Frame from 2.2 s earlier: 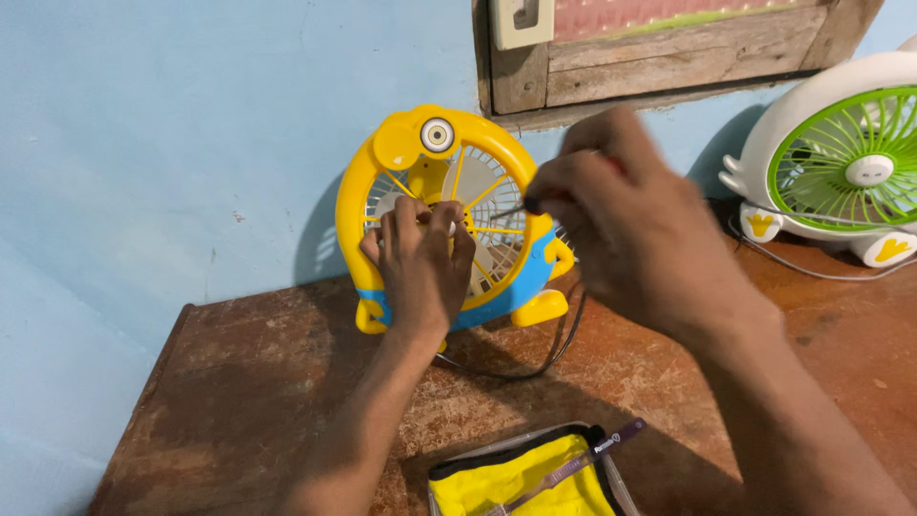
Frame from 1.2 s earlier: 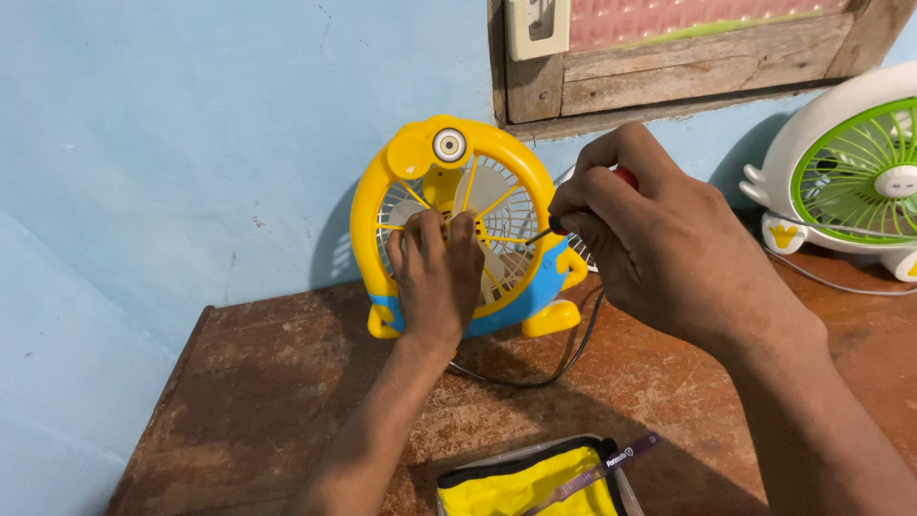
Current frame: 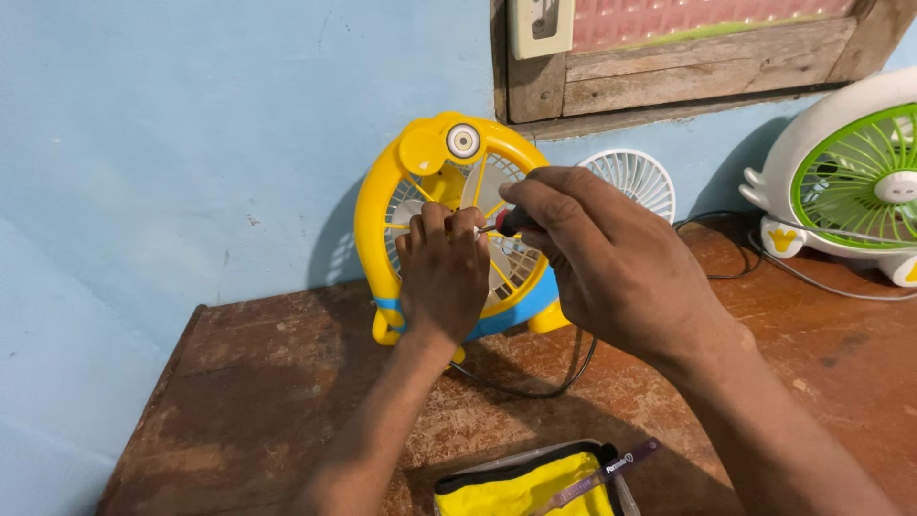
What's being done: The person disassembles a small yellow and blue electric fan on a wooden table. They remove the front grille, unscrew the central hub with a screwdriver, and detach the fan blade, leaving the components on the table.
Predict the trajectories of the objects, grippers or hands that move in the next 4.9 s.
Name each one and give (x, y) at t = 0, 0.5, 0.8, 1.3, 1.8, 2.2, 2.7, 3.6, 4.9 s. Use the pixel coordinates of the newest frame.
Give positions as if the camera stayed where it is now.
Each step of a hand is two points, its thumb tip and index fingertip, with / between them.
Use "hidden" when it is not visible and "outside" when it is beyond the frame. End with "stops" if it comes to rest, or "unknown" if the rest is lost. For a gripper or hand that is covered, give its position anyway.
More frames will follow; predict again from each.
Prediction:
red and black screwdriver: (510, 222) (510, 221) (504, 228) (514, 226) (518, 223) (515, 222) (515, 222) (520, 227) (603, 255)
right hand: (526, 236)/(512, 191) (521, 237)/(511, 192) (515, 250)/(505, 208) (528, 248)/(519, 204) (530, 232)/(533, 151) (521, 239)/(521, 192) (521, 230)/(540, 192) (529, 241)/(522, 203) (647, 200)/(610, 216)

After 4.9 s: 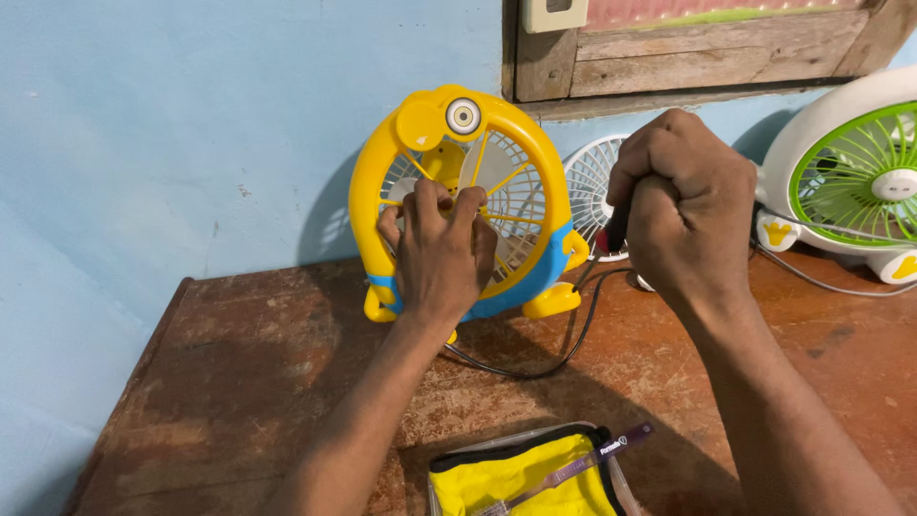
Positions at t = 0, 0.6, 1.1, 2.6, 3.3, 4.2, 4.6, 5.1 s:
yellow and blue electric fan: (460, 206) (458, 206) (459, 206) (459, 200) (468, 202) (476, 205) stops
red and black screwdriver: (613, 235) (631, 320) (619, 341) (566, 330) hidden (729, 308) (666, 315) (641, 217)
left hand: (481, 228)/(481, 196) (484, 222)/(476, 198) (480, 218)/(474, 198) (472, 238)/(469, 183) (480, 228)/(487, 200) (482, 211)/(464, 208) (469, 229)/(470, 212) (460, 231)/(467, 214)
right hand: (664, 180)/(624, 195) (599, 204)/(572, 215) (532, 240)/(545, 238) (490, 222)/(493, 205) (529, 209)/(530, 190) (701, 224)/(703, 233) (686, 240)/(689, 229) (626, 235)/(651, 188)

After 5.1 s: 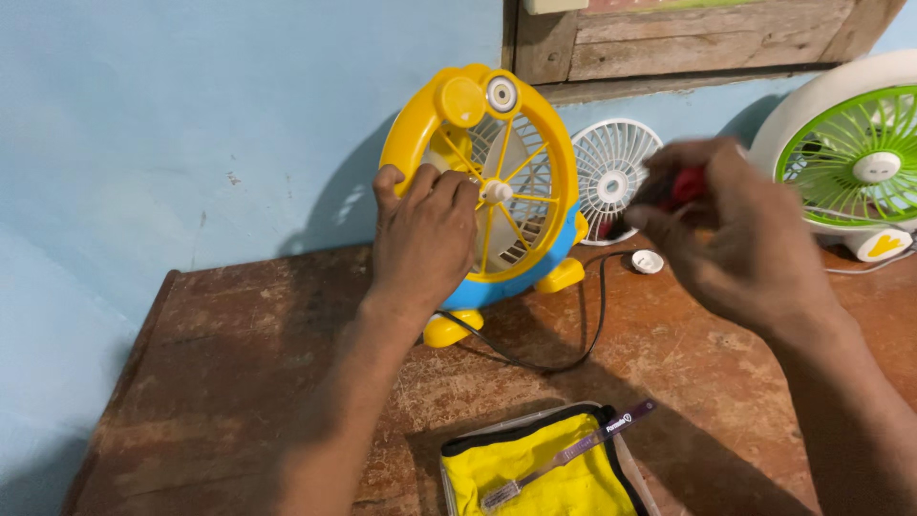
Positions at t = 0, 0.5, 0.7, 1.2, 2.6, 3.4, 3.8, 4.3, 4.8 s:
red and black screwdriver: (649, 198) (565, 184) (555, 186) (560, 185) (540, 193) (536, 189) (533, 188) (526, 190) (539, 181)
right hand: (634, 216)/(659, 169) (562, 192)/(603, 152) (550, 202)/(588, 163) (549, 200)/(593, 161) (551, 197)/(545, 172) (566, 201)/(560, 139) (560, 200)/(570, 155) (546, 195)/(541, 176) (569, 200)/(567, 146)

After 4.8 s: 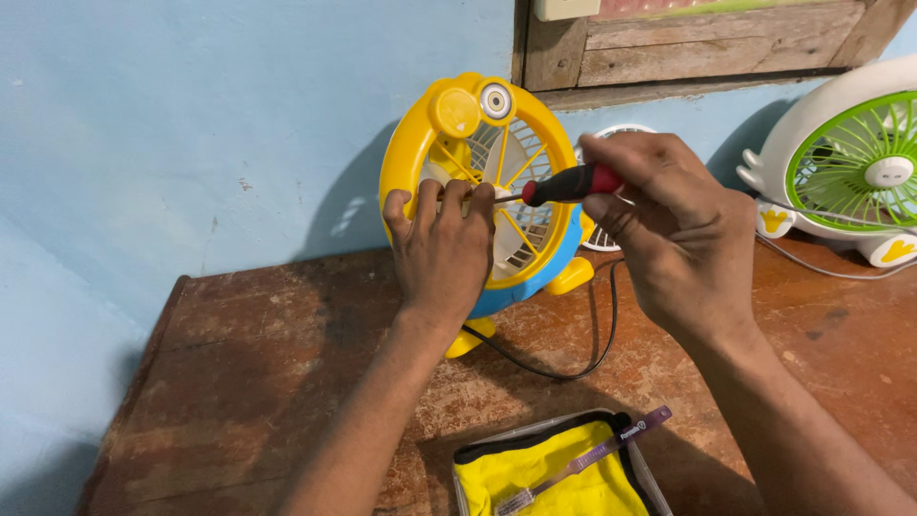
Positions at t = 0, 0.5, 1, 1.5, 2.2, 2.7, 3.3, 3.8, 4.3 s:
red and black screwdriver: (559, 188) (557, 187) (558, 191) (545, 200) (610, 160) (564, 185) (573, 179) (566, 186) (566, 183)
right hand: (588, 206)/(588, 153) (588, 200)/(596, 143) (592, 203)/(605, 162) (557, 216)/(568, 171) (648, 161)/(652, 132) (590, 190)/(590, 160) (600, 183)/(603, 156) (594, 190)/(594, 162) (596, 190)/(600, 159)

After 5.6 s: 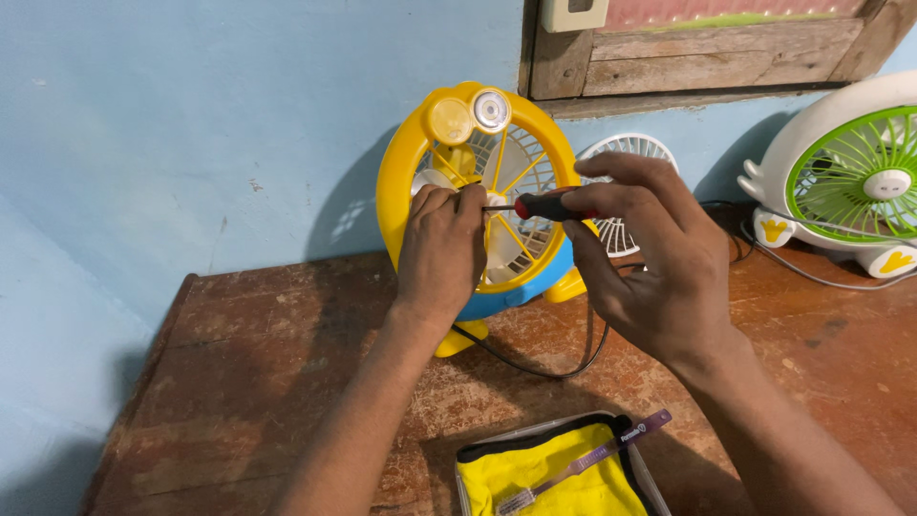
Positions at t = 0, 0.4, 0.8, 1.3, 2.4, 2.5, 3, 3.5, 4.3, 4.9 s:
red and black screwdriver: (545, 206) (539, 205) (537, 212) (541, 201) (604, 175) (613, 171) (601, 180) (559, 192) stops
right hand: (566, 227)/(578, 199) (559, 225)/(590, 169) (560, 227)/(576, 196) (588, 212)/(577, 173) (641, 189)/(640, 192) (647, 182)/(646, 189) (628, 193)/(629, 191) (585, 214)/(577, 204) (575, 220)/(573, 208) (579, 220)/(577, 210)

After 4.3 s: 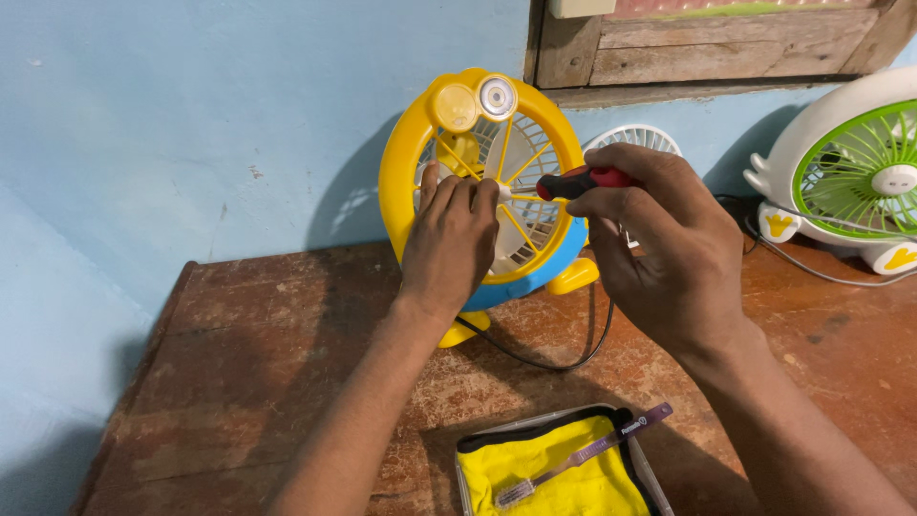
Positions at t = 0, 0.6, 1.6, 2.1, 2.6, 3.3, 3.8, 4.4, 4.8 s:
yellow and blue electric fan: (483, 191) (483, 193) (487, 193) (488, 193) (478, 193) (481, 194) (492, 196) (511, 232) (509, 237)
red and black screwdriver: (567, 183) (570, 184) (606, 182) (586, 247) (582, 347) (701, 314) (712, 331) (720, 224) (693, 222)
left hand: (487, 209)/(490, 192) (486, 203)/(485, 191) (496, 205)/(497, 194) (488, 202)/(495, 188) (487, 199)/(487, 188) (490, 217)/(496, 196) (483, 218)/(499, 197) (509, 240)/(523, 227) (455, 238)/(474, 215)
right hand: (585, 212)/(584, 199) (588, 212)/(587, 201) (633, 183)/(649, 168) (547, 231)/(553, 214) (502, 215)/(507, 197) (619, 200)/(624, 190) (676, 260)/(674, 258) (705, 205)/(685, 196) (665, 235)/(658, 193)

